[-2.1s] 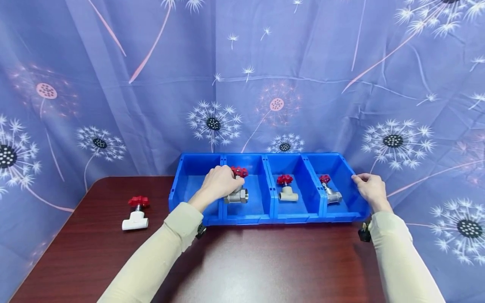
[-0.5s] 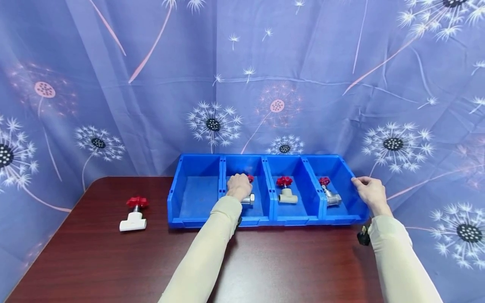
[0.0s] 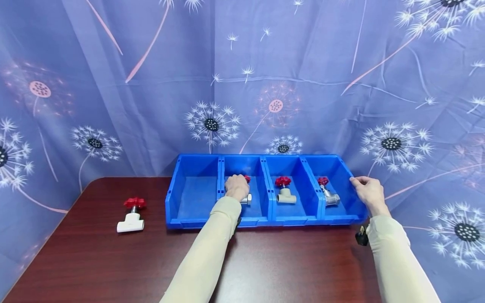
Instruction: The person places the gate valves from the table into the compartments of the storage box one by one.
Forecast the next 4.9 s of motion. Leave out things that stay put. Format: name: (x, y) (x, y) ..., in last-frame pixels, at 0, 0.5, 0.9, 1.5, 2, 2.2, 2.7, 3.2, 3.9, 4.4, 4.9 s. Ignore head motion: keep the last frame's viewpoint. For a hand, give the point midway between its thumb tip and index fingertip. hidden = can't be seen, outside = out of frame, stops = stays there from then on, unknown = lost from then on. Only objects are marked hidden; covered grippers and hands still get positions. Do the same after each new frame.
left hand: (247, 187) (247, 188) (248, 188) (251, 177) (231, 172) (215, 179) (159, 204) (138, 210) (136, 212) stops

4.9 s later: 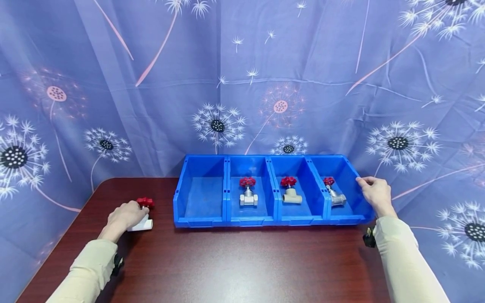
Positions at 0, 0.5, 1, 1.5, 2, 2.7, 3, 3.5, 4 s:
white plastic gate valve with red handwheel: (144, 215) (141, 211) (152, 197) (180, 184) (202, 186) (207, 191) stops
left hand: (143, 214) (141, 210) (152, 195) (180, 182) (201, 183) (210, 188) stops

